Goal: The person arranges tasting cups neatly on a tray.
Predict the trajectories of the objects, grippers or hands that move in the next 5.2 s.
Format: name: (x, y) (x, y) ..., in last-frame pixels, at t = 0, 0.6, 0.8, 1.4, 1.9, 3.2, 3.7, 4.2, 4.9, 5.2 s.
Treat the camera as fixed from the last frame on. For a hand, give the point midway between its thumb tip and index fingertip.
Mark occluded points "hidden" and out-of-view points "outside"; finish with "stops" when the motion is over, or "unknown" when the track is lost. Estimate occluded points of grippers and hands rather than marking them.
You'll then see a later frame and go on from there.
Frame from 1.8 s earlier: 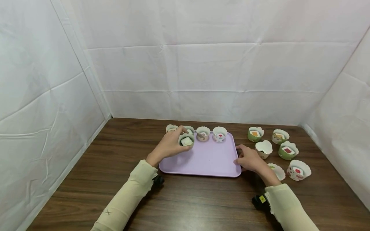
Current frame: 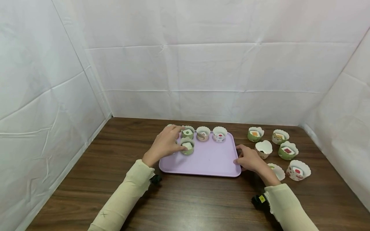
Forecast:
white patterned cup with red-centered sweet: (298, 171) (298, 171) (298, 171) (298, 171) (298, 171) (298, 171) (298, 171) (298, 172) (299, 161) (288, 152)
left hand: (188, 138) (170, 144) (170, 147) (169, 149) stops
right hand: (235, 154) (235, 154) (235, 154) (234, 152) (238, 148) (299, 162) (296, 166) (296, 170) (297, 159) (286, 151)

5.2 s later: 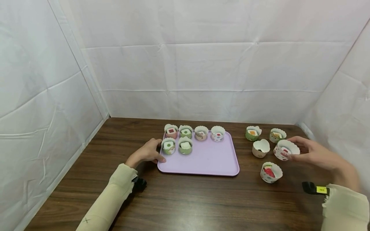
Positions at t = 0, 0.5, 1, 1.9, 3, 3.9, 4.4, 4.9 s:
white patterned cup with red-centered sweet: (286, 151) (271, 143) (260, 139) (214, 140) (203, 145) stops
right hand: (284, 149) (269, 140) (258, 138) (214, 138) (203, 143) (205, 143) (211, 140) (217, 140)

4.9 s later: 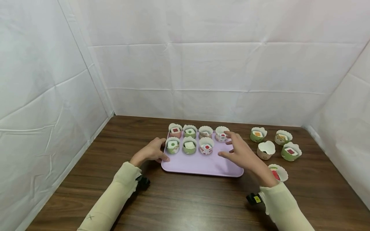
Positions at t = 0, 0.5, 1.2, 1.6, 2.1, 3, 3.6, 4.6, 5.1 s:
white patterned cup with watermelon-like sweet: (277, 173) (277, 173) (277, 173) (277, 173) (277, 176) (276, 169) (273, 167) (253, 150) (235, 143)
right hand: (222, 141) (244, 145) (264, 162) (268, 170) (269, 173) (269, 168) (266, 164) (247, 149) (231, 141)

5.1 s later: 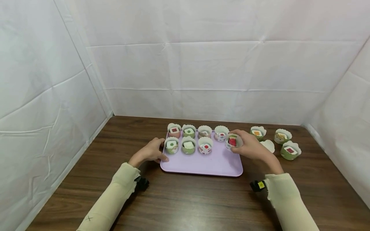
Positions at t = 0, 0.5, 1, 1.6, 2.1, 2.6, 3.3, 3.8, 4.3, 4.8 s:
white patterned cup with watermelon-like sweet: (234, 142) (225, 144) (223, 146) stops
right hand: (230, 140) (223, 142) (223, 143) (224, 143) (227, 143) (242, 134) (282, 133) (288, 139) (286, 141) (287, 144)

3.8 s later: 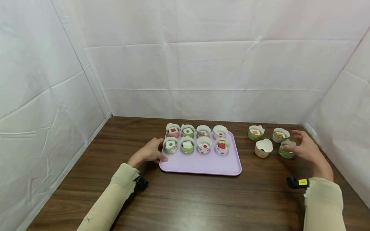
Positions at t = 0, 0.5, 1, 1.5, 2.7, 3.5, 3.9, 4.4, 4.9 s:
green paper cup with red square sweet: (287, 150) (287, 150) (288, 149) (288, 149) (287, 141) (257, 132) (238, 136) (222, 143) (213, 147)
right hand: (285, 137) (284, 140) (285, 143) (286, 144) (283, 134) (252, 128) (234, 133) (217, 141) (208, 144)

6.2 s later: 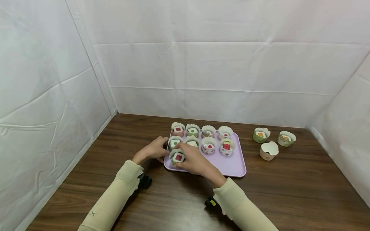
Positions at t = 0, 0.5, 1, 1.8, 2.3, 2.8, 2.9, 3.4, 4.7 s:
right hand: (176, 155) (174, 157) (176, 155) (186, 154) (213, 152) (246, 141) (252, 139) (263, 140) (264, 145)

